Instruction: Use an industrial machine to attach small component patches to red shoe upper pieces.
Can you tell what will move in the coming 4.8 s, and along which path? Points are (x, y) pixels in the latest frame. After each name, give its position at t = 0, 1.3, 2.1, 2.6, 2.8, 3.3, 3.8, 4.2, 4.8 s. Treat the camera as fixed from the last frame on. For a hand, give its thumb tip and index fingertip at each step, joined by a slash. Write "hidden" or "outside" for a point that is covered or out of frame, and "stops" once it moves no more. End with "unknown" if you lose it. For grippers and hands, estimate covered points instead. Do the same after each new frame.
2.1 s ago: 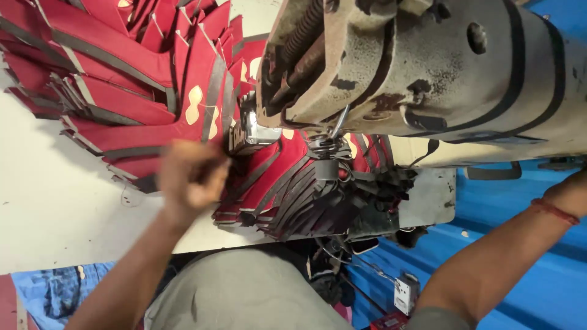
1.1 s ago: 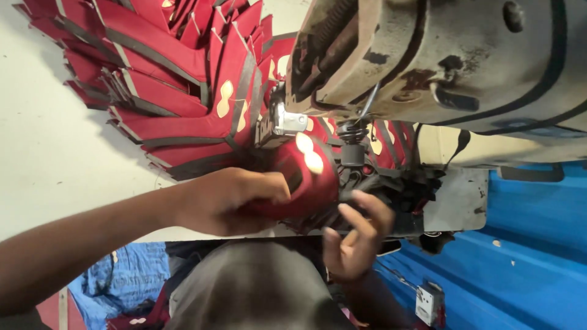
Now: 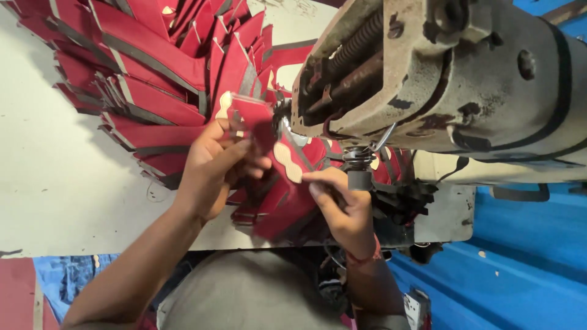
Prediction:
red shoe upper with cream patches: (284, 174) (254, 162) (257, 165) (272, 163) (280, 164) (271, 159) (263, 154) (266, 151) (279, 143)
left hand: (245, 141)/(250, 131) (248, 154)/(257, 134) (253, 158)/(258, 143) (270, 157)/(262, 140) (276, 156)/(265, 137) (267, 149)/(265, 126) (263, 137)/(275, 117) (263, 134)/(267, 116) (264, 138)/(246, 124)
right hand: (314, 187)/(307, 179) (244, 198)/(255, 166) (262, 199)/(268, 174) (301, 184)/(298, 162) (313, 176)/(305, 156) (293, 186)/(294, 160) (267, 193)/(279, 160) (285, 185)/(287, 154) (270, 208)/(274, 182)

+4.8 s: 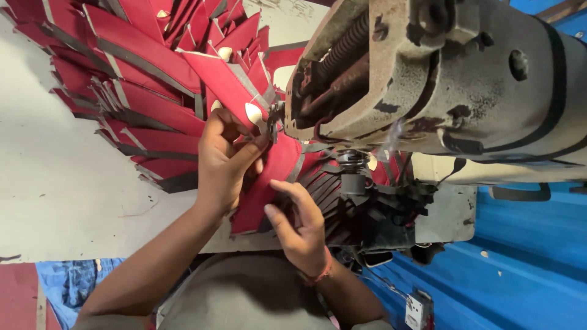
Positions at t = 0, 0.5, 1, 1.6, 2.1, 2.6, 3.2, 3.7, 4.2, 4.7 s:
red shoe upper with cream patches: (277, 145) (278, 144) (278, 141) (262, 147) (263, 147) (266, 136) (275, 133) (271, 144) (272, 130) (272, 132)
left hand: (262, 140)/(244, 126) (253, 145)/(246, 126) (220, 87)/(245, 84) (252, 150)/(257, 146) (245, 153)/(252, 147) (252, 155)/(252, 137) (272, 154)/(259, 135) (260, 139)/(265, 119) (259, 141)/(253, 122) (261, 138)/(250, 116)
right hand: (268, 210)/(273, 184) (281, 199)/(285, 175) (270, 203)/(274, 178) (316, 184)/(330, 167) (239, 223)/(240, 192) (265, 216)/(274, 185) (310, 197)/(309, 171) (258, 207)/(276, 168) (298, 191)/(298, 157) (318, 169)/(312, 151)

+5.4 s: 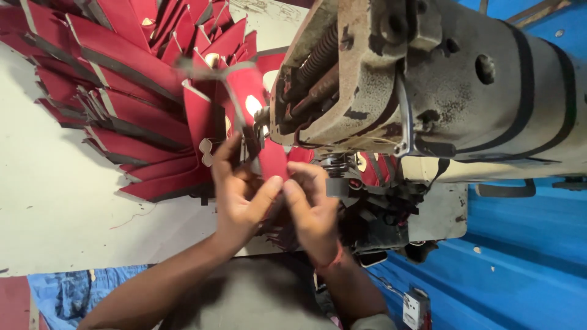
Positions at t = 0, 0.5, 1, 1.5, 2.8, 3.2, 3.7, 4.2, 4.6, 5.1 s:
red shoe upper with cream patches: (261, 128) (258, 163) (247, 167) (256, 164) (220, 144) (199, 142) stops
red shoe upper with cream patches: (291, 166) (291, 166) (291, 166) (291, 166) (291, 166) (298, 168) (313, 182) (269, 238) (241, 225) (232, 193)
left hand: (272, 180)/(236, 136) (230, 140)/(223, 106) (242, 161)/(247, 127) (255, 159)/(261, 119) (207, 117)/(226, 96) (289, 194)/(282, 177) (291, 212)/(284, 188) (252, 253)/(260, 237) (239, 200)/(236, 193) (241, 174)/(245, 147)
right hand: (293, 185)/(294, 166) (271, 206)/(272, 178) (326, 223)/(327, 201) (583, 203)/outside (570, 195)/outside (351, 219)/(366, 206) (362, 219)/(381, 200) (265, 271)/(270, 247) (281, 233)/(274, 216) (265, 216)/(268, 190)

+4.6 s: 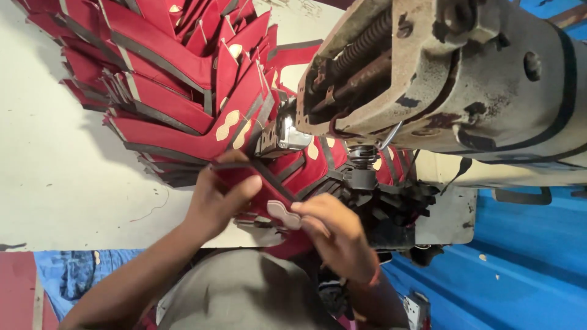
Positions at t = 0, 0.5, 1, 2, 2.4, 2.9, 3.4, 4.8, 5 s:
red shoe upper with cream patches: (275, 211) (268, 179) (270, 169) (262, 161) (272, 167) (284, 164) (276, 155) (276, 149) (282, 148)
left hand: (258, 189)/(256, 183) (264, 164)/(268, 137) (270, 158)/(277, 116) (252, 157)/(266, 132) (269, 165)/(270, 141) (276, 154)/(271, 131) (264, 141)/(275, 112) (260, 133)/(248, 117) (259, 140)/(249, 122)
right hand: (299, 225)/(294, 207) (283, 208)/(288, 182) (271, 197)/(281, 167) (255, 194)/(262, 170) (289, 195)/(292, 171) (308, 181)/(305, 159) (282, 187)/(289, 159) (257, 211)/(264, 182) (259, 210)/(267, 180)

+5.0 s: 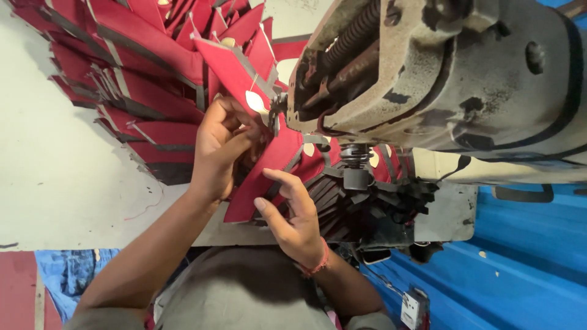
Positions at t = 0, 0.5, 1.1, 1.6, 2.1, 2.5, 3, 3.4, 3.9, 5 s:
red shoe upper with cream patches: (277, 136) (274, 129) (265, 140) (273, 136) (278, 130) (270, 137) (277, 129) (273, 126) (274, 125) (279, 123)
left hand: (255, 131)/(245, 113) (217, 86)/(240, 83) (249, 140)/(260, 128) (264, 150)/(266, 133) (268, 136)/(264, 118) (261, 120)/(273, 108) (256, 129)/(247, 106) (255, 126)/(241, 101) (256, 129)/(241, 111) (272, 171)/(249, 132)
right hand: (257, 203)/(264, 172) (313, 190)/(322, 167) (236, 206)/(239, 172) (273, 201)/(272, 180) (286, 193)/(296, 158) (252, 196)/(277, 156) (313, 174)/(315, 148) (315, 168)/(316, 148) (318, 159)/(317, 142) (292, 197)/(296, 172)

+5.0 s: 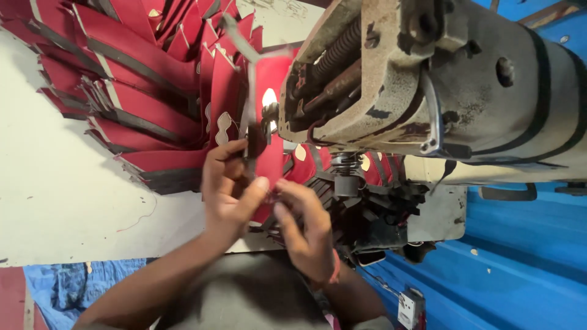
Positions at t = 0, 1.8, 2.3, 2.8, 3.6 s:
red shoe upper with cream patches: (268, 133) (261, 158) (210, 128) (213, 144) (213, 144)
red shoe upper with cream patches: (299, 163) (299, 163) (299, 163) (291, 167) (264, 220)
left hand: (262, 181)/(239, 142) (262, 148)/(266, 103) (217, 106)/(224, 81) (282, 197)/(274, 180) (248, 197)/(245, 190)

